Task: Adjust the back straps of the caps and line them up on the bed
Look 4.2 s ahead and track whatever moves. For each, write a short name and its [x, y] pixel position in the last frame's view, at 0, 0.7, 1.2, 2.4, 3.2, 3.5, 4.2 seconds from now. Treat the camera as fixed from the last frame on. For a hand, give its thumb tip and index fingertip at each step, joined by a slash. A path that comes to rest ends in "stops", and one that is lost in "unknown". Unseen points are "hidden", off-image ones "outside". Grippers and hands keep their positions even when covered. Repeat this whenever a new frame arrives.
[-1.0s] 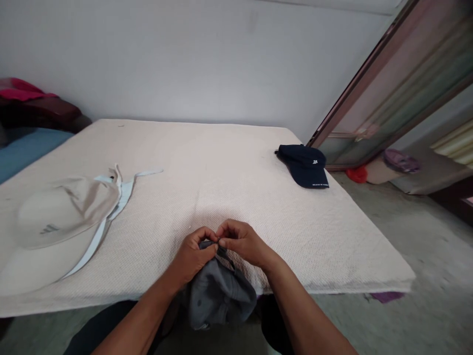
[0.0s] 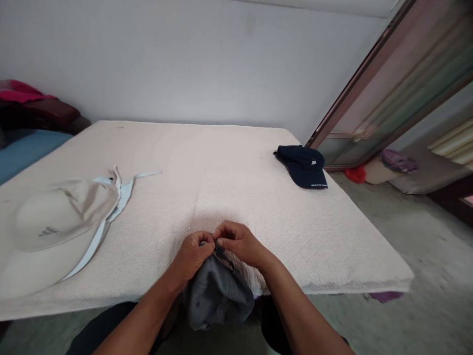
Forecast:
gray cap with Always lettering: [218, 290] [217, 289] [218, 290] [222, 291] [189, 241] [201, 233] [256, 194]
left hand: [216, 246]/[212, 248] [214, 246]/[208, 250] [202, 245]/[200, 246] [205, 253]/[219, 253] unknown
right hand: [220, 243]/[217, 240] [219, 249]/[215, 242] [222, 248]/[220, 240] [236, 222]/[235, 218] [241, 232]/[232, 232] [256, 238]/[247, 231] [294, 197]/[285, 192]

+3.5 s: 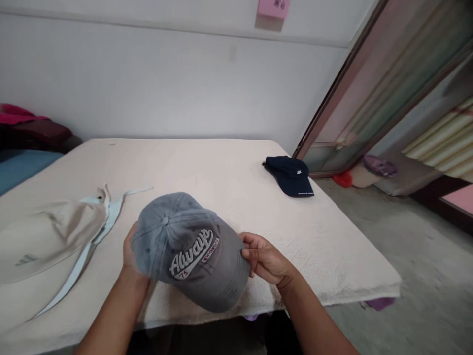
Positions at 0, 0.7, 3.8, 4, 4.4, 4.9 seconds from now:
gray cap with Always lettering: [190, 250] [241, 208] [256, 177] stops
beige cap: [41, 247] [41, 247] [0, 272] outside [16, 265] hidden
left hand: [145, 223]/[153, 211] [180, 224]/[187, 224] outside outside outside unknown
right hand: [242, 253]/[234, 245] [277, 209]/[270, 204] unknown

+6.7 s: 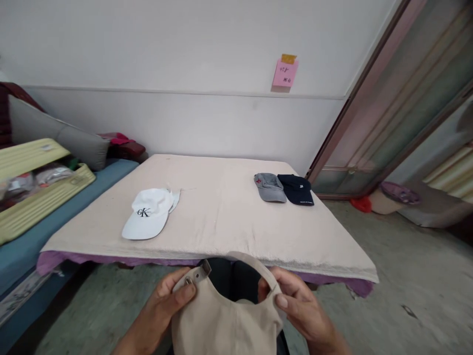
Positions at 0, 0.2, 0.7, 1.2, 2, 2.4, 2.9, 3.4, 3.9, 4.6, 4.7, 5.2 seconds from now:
beige cap: [228, 318] [230, 326] [240, 338] [247, 344] [236, 341] [232, 340] [234, 336] [235, 329] [237, 332] [242, 341] stops
left hand: [195, 284]/[203, 272] [205, 288]/[208, 279] [224, 290]/[225, 286] [241, 293]/[247, 294] [218, 281]/[217, 276] [215, 283]/[214, 275] [219, 281]/[217, 276] [222, 284]/[219, 279] [227, 285]/[225, 284] [237, 294]/[231, 296] [238, 293]/[232, 297] [236, 291]/[235, 292]
right hand: [279, 296]/[262, 287] [269, 287]/[266, 286] [283, 286]/[272, 278] [249, 301]/[245, 285] [277, 267]/[274, 275] [265, 274]/[266, 286] [257, 280]/[263, 294] [255, 285]/[260, 301] [252, 288]/[257, 306] [254, 292]/[264, 310] [254, 295]/[265, 312] [253, 295]/[261, 312]

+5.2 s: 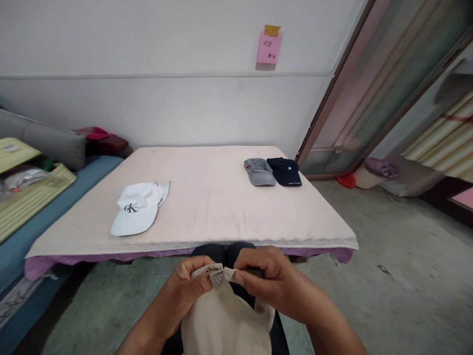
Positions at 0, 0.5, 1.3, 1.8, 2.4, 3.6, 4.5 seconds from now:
beige cap: [225, 318] [226, 320] [230, 321] [232, 321] [231, 317] [232, 318] [235, 314]
left hand: [219, 272]/[220, 274] [221, 274]/[221, 276] [221, 276]/[218, 283] [223, 277]/[216, 290] [228, 277]/[237, 275] [233, 278]/[238, 277] [225, 271]/[214, 269]
right hand: [235, 274]/[242, 288] [236, 276]/[247, 289] [239, 277]/[248, 287] [234, 277]/[240, 285] [237, 270]/[228, 268] [228, 254]/[221, 267] [231, 249]/[232, 268]

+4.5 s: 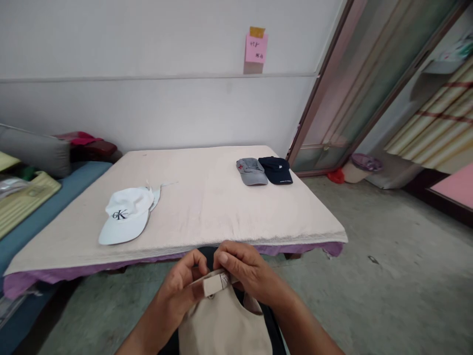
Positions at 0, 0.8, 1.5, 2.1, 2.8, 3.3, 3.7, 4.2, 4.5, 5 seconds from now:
beige cap: [223, 319] [227, 326] [228, 324] [233, 321] [235, 316] [239, 318] [242, 320] [263, 307] [267, 298] [244, 316]
left hand: [212, 276]/[202, 274] [217, 286]/[199, 277] [214, 273]/[206, 289] [222, 277]/[210, 283] [223, 276]/[208, 282] [226, 280]/[210, 285] [232, 280]/[216, 287] [250, 271]/[232, 280] [258, 262]/[248, 254] [222, 275]/[240, 273]
right hand: [219, 253]/[221, 272] [228, 273]/[223, 266] [228, 271]/[225, 265] [231, 272]/[230, 263] [237, 260]/[236, 255] [242, 266]/[237, 256] [235, 291]/[232, 277] [258, 281]/[252, 269] [268, 270]/[261, 259] [251, 283]/[246, 267]

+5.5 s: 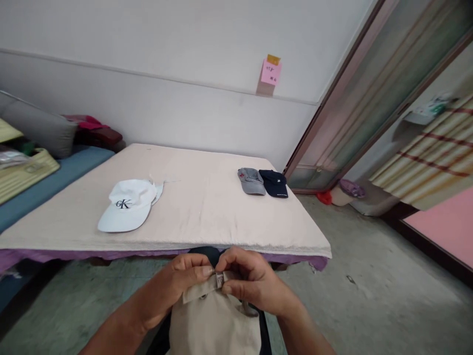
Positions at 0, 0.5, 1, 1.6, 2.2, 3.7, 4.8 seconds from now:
left hand: [214, 268]/[212, 278] [216, 283]/[219, 280] [227, 278]/[221, 285] [224, 283]/[217, 287] [214, 300]/[216, 285] [204, 254]/[201, 278] [210, 281]/[205, 292]
right hand: [221, 290]/[219, 272] [228, 287]/[223, 272] [231, 280]/[225, 273] [226, 283]/[223, 272] [228, 283]/[223, 270] [220, 276]/[220, 266] [220, 280]/[220, 269]

